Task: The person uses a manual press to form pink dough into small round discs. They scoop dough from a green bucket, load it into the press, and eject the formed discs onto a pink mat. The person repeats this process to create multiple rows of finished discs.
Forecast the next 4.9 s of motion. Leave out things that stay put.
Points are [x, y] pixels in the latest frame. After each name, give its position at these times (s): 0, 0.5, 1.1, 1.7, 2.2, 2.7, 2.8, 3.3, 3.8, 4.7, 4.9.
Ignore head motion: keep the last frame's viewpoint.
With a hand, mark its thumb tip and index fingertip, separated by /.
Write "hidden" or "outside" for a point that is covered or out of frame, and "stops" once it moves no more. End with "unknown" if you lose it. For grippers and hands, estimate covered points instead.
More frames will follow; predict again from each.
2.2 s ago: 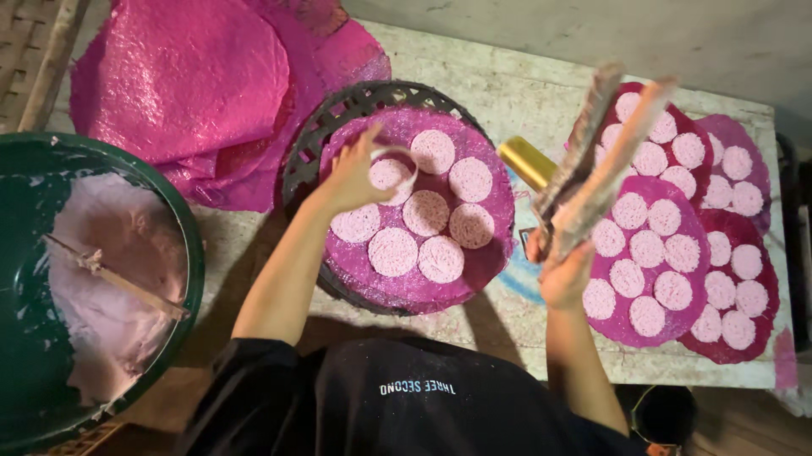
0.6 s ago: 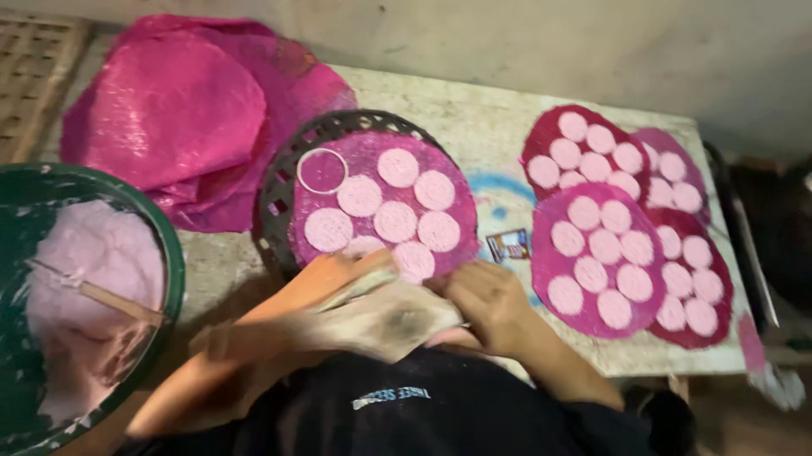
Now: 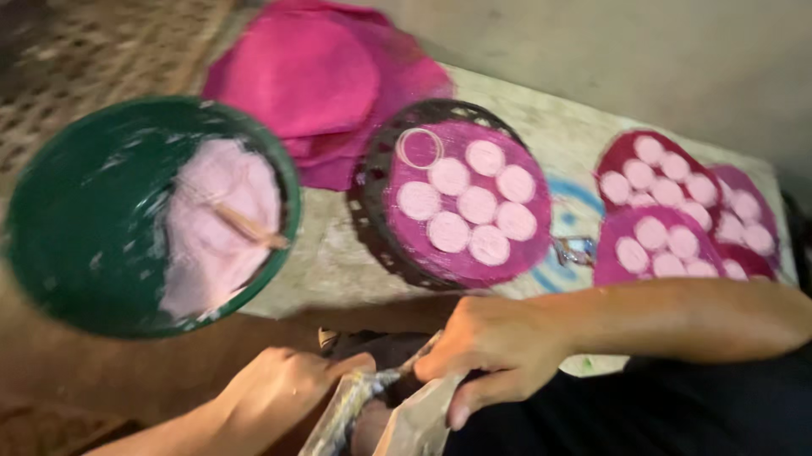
wooden press half with brass cylinder: [349, 403] [142, 350] [84, 281] [94, 255] [103, 251] [13, 287] outside [251, 255] [377, 251] [486, 192] [499, 192]
wooden press half with white plunger: [419, 418] [219, 241] [56, 197] [102, 176] [75, 166] outside outside [338, 181] [410, 236] [523, 212] [538, 210]
wooden dough spatula: [241, 222] [243, 213] [245, 201] [208, 219] [235, 237] [207, 239] [200, 238] [187, 221] stops
black woven round tray: [444, 196] [444, 196] [444, 196] [444, 196] [444, 196] [444, 196] [444, 196] [444, 196] [444, 196] [422, 193] [421, 192]
left hand: [339, 400]/[360, 372] [147, 390]/[190, 350] [83, 263]/outside [143, 249]/[108, 224] [110, 233]/[24, 206] [47, 260]/[36, 254] [30, 279]/[21, 264] [278, 286]/[278, 243] [394, 271]/[398, 254] [347, 155]/[353, 144] [343, 207]/[334, 189]
right hand: [467, 425]/[463, 385] [265, 182]/[247, 166] [268, 194]/[257, 191] [260, 226]/[220, 218] [258, 252]/[234, 242] [232, 249]/[181, 228] [233, 246]/[168, 220] [335, 155]/[336, 73] [426, 249]/[418, 210] [493, 256]/[482, 235] [498, 251]/[490, 230]

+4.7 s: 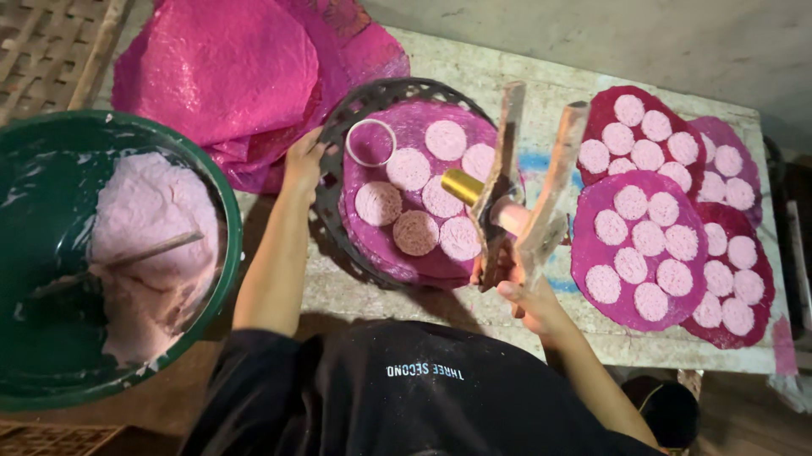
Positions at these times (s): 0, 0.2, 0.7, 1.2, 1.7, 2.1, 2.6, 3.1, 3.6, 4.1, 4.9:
wooden press half with brass cylinder: [492, 203] [507, 204] [477, 194] [470, 200] [381, 228] [352, 218] [354, 199] [362, 214] [344, 192] [461, 146] [542, 134]
wooden press half with white plunger: [535, 228] [553, 227] [521, 218] [508, 226] [409, 197] [364, 187] [374, 178] [379, 189] [364, 173] [498, 163] [528, 139]
white ring mold: [370, 142] [370, 142] [369, 209] [366, 211] [349, 218] [349, 218] [349, 218] [349, 218] [349, 218] [361, 212] [308, 274]
left hand: [321, 145]/[328, 129] [324, 209]/[310, 189] [387, 247]/[345, 183] [380, 241]/[347, 174] [290, 157]/[333, 129] [255, 147]/[274, 146] [269, 134]/[297, 134] [284, 143]/[303, 142] [266, 123]/[288, 127] [373, 246]/[359, 179] [321, 293]/[292, 244]
right hand: [504, 287]/[487, 249] [510, 283]/[496, 246] [490, 276]/[473, 238] [486, 282]/[472, 246] [457, 216]/[440, 255] [411, 200]/[423, 239] [415, 194]/[422, 220] [412, 199]/[431, 235] [398, 188]/[404, 202] [525, 205]/[476, 195] [529, 169]/[553, 157]

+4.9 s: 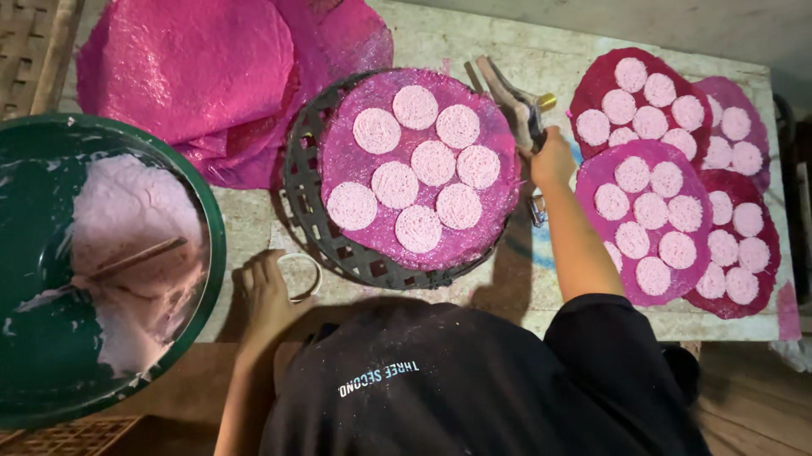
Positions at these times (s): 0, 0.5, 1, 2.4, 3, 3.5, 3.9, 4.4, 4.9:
wooden press half with brass cylinder: [530, 114] [532, 117] [532, 117] [532, 117] [532, 117] [545, 97] [526, 167] [500, 173] [356, 228]
wooden press half with white plunger: [515, 120] [517, 122] [517, 122] [517, 122] [517, 122] [569, 89] [548, 177] [528, 184] [369, 199]
white ring mold: [297, 276] [325, 279] [325, 279] [325, 279] [284, 272] [306, 247] [342, 215] stops
bright pink round mat: [419, 168] [433, 160] [430, 164] [605, 275] stops
left hand: [315, 295]/[280, 248] [346, 168]/[337, 147] [356, 160]/[342, 129] [587, 191]/[602, 162] [273, 269]/[246, 251] [286, 251]/[279, 253] [326, 181]/[302, 172] [292, 201]/[252, 170] [220, 152]/[269, 154]
right hand: [521, 151]/[545, 137] [516, 132]/[522, 129] [521, 120]/[522, 121] [702, 342]/[719, 342] [518, 179]/[553, 134] [542, 141]/[553, 127] [509, 220]/[519, 205] [494, 227]/[486, 219] [409, 197]/[414, 243]

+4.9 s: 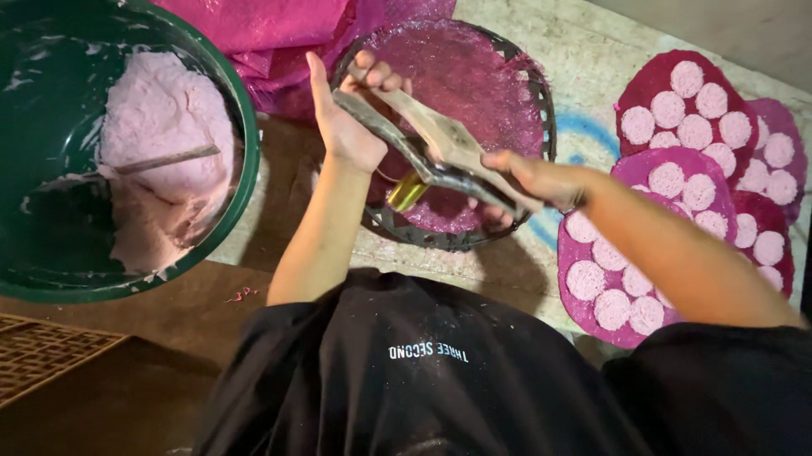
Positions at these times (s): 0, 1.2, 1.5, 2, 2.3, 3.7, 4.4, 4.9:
wooden press half with brass cylinder: [429, 171] [388, 160] [467, 131] [383, 376] [341, 432] [16, 295] [16, 302] outside
wooden press half with white plunger: [450, 142] [408, 136] [496, 103] outside outside outside outside outside
left hand: [303, 55]/[360, 68] [280, 79]/[317, 100] [375, 98]/[407, 79] [401, 356]/[410, 344] [315, 407]/[362, 364] [37, 267]/[9, 262] [32, 269]/outside [29, 273]/outside
right hand: [485, 149]/[475, 199] [438, 140]/[453, 168] [529, 130]/[517, 144] [487, 427]/[478, 339] outside/[428, 442] [58, 192]/[50, 168] [92, 183]/[87, 173] [153, 246]/[130, 238]

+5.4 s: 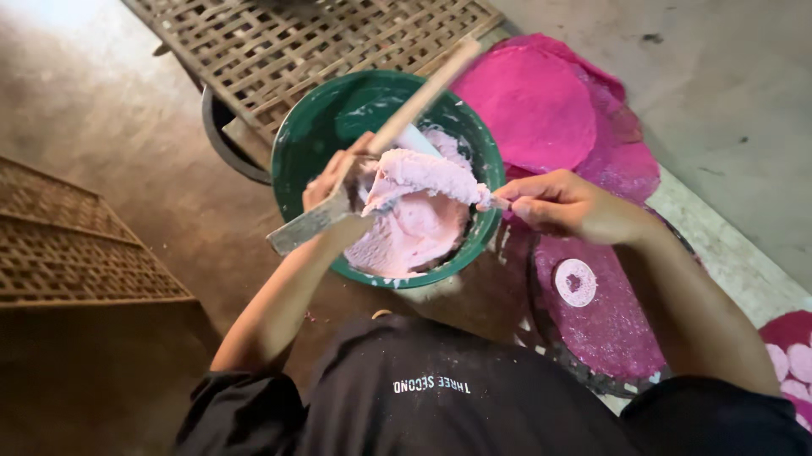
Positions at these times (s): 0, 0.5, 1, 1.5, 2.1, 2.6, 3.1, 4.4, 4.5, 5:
wooden press half with brass cylinder: [355, 190] [397, 214] [406, 209] [414, 206] [380, 139] [329, 102] [519, 282] [592, 289] [592, 292] [628, 297]
wooden press half with white plunger: [400, 127] [454, 178] [460, 174] [475, 159] [407, 76] [363, 39] [687, 282] [634, 295] [629, 295] [678, 327]
wooden dough spatula: [463, 190] [553, 224] [551, 227] [556, 233] [426, 209] [427, 216] [413, 199] stops
left hand: [383, 187]/[374, 154] [425, 225]/[428, 188] [437, 223]/[443, 174] [431, 220]/[442, 165] [395, 141]/[372, 89] [362, 121]/[360, 94] [532, 321]/[553, 278] [598, 190]/[608, 205] [593, 192]/[603, 206] [588, 213]/[596, 197]
right hand: [508, 216]/[485, 208] [474, 238]/[474, 228] [479, 231]/[478, 220] [479, 235]/[483, 226] [474, 239]/[462, 207] [463, 248]/[446, 220] [733, 274]/[694, 208] [648, 329]/[609, 354] [648, 329]/[607, 352] [705, 365]/[627, 333]

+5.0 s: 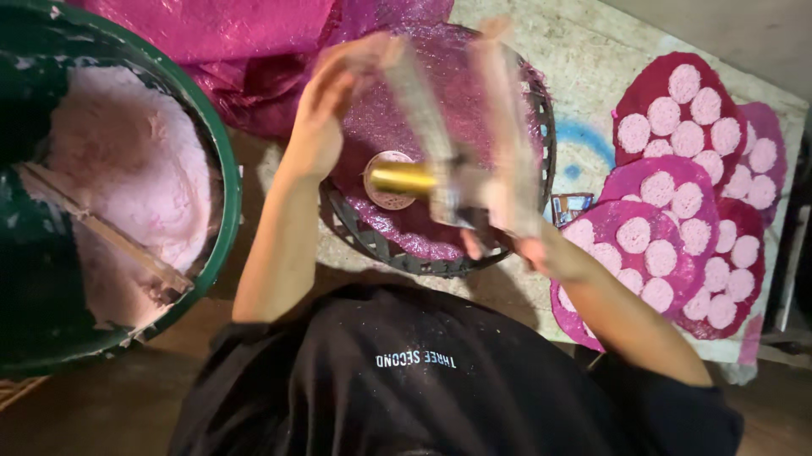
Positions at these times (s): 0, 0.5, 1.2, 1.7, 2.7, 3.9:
wooden press half with brass cylinder: [444, 184] [588, 193] [622, 211] [580, 182] [382, 169] [373, 146]
wooden press half with white plunger: [510, 190] [640, 245] [668, 264] [631, 234] [412, 143] [396, 126]
white ring mold: [391, 180] [391, 180] [424, 190] [390, 156] [383, 166] [383, 166]
black woven round tray: [438, 149] [439, 133] stops
left hand: [354, 89]/[360, 53] [343, 180]/[315, 142] [433, 222]/[421, 144] [407, 176]/[368, 106] [279, 77]/[305, 87] [274, 55]/[300, 65]
right hand: [538, 238]/[469, 217] [609, 290]/[544, 217] [612, 302]/[569, 229] [595, 277]/[544, 203] [441, 156]/[458, 200] [419, 143]/[438, 168]

